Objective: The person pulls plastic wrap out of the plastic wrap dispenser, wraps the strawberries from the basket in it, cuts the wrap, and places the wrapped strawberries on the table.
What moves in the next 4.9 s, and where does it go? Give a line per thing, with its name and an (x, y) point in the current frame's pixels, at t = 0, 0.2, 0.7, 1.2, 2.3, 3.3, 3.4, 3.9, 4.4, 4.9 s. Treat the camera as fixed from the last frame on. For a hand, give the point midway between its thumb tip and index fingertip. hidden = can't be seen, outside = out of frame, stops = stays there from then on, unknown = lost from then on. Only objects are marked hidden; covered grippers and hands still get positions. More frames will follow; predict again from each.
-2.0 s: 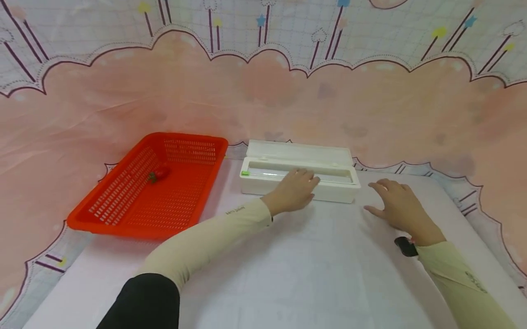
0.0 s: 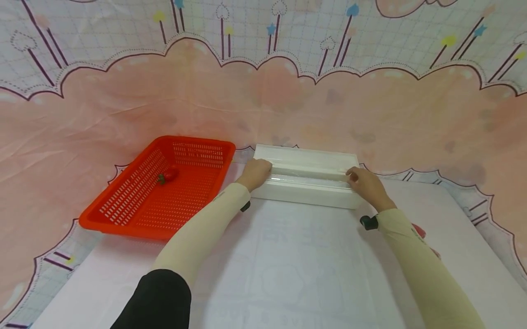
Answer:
sheet of clear plastic wrap: (308, 177) (307, 179) (308, 182) (307, 180) (311, 176) (314, 173) (314, 172) (316, 168) (316, 164) (310, 173)
left hand: (262, 172) (260, 171) (260, 167) (259, 164) (258, 154) (255, 144) (255, 141) (256, 131) (255, 127) (252, 139)
right hand: (342, 178) (343, 180) (346, 178) (351, 174) (360, 162) (368, 149) (368, 147) (373, 139) (378, 134) (383, 140)

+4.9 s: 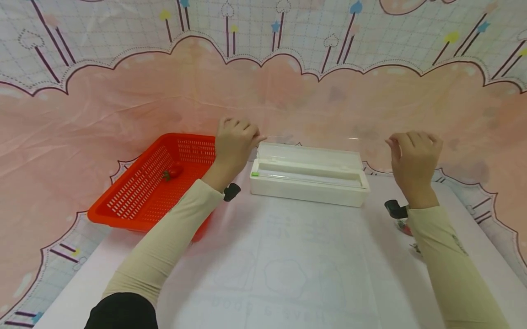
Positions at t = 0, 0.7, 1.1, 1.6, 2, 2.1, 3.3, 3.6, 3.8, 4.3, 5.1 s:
sheet of clear plastic wrap: (318, 159) (315, 194) (311, 215) (307, 219) stops
left hand: (256, 136) (249, 202) (247, 234) (246, 245) (241, 248) (240, 249) (195, 155) (176, 155) (170, 159) (168, 169) (178, 176)
right hand: (386, 137) (387, 203) (362, 255) (350, 264) stops

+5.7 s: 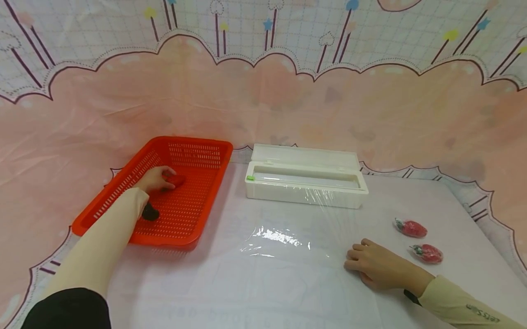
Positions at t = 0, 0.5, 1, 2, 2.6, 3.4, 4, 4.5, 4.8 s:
red strawberry with green leaves: (175, 180) (176, 180) (177, 181) (178, 171) (192, 158) (244, 179) (275, 199) (297, 213) (306, 223)
left hand: (171, 181) (171, 181) (173, 183) (176, 175) (191, 161) (240, 181) (271, 202) (292, 215) (300, 224)

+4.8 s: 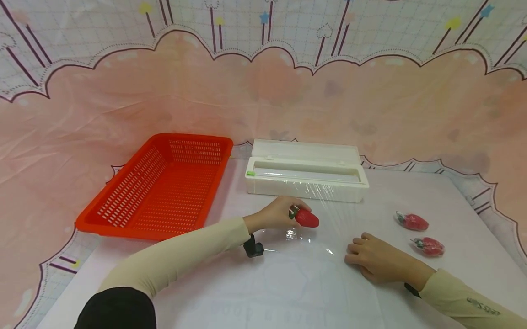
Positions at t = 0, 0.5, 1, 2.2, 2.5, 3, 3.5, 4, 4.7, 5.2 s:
red strawberry with green leaves: (306, 218) (309, 229) stops
left hand: (299, 220) (303, 231) (300, 235) (245, 244) (242, 245) (242, 235) (243, 219) (243, 221) (247, 224) (292, 230)
right hand: (346, 266) (346, 266) (345, 266) (346, 265) (347, 264) (353, 256) (357, 239) (350, 231) (345, 230) (310, 234)

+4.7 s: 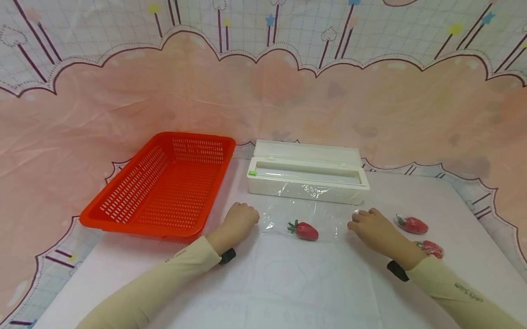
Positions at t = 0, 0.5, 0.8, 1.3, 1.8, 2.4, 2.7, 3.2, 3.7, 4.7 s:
red strawberry with green leaves: (306, 231) (307, 231) (305, 227) (307, 221) (306, 216) (310, 210) (310, 206) (309, 199) (311, 195) (306, 204)
sheet of clear plastic wrap: (305, 213) (307, 211) (305, 209) (306, 206) (306, 202) (309, 200) (309, 197) (309, 193) (310, 191) (305, 198)
left hand: (248, 223) (293, 230) (292, 226) (294, 221) (298, 216) (301, 209) (301, 205) (300, 198) (297, 193) (292, 203)
right hand: (345, 231) (311, 234) (308, 228) (307, 223) (306, 218) (306, 210) (306, 207) (308, 198) (310, 193) (307, 205)

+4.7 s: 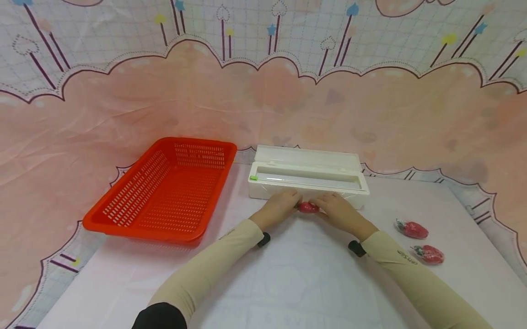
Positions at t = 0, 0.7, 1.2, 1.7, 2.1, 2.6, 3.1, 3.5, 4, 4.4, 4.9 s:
sheet of clear plastic wrap: (307, 200) (307, 202) (289, 207) stops
small green slide cutter: (254, 177) (254, 177) (254, 177) (254, 177) (255, 178) (255, 178) (262, 177) (269, 178) (276, 179) (295, 181) (314, 182)
left hand: (293, 207) (290, 212) (258, 181) (254, 181) stops
right hand: (307, 209) (305, 216) (290, 198) (258, 184) (253, 183) (252, 182) (260, 181) (264, 179) (272, 180) (289, 181) (307, 183)

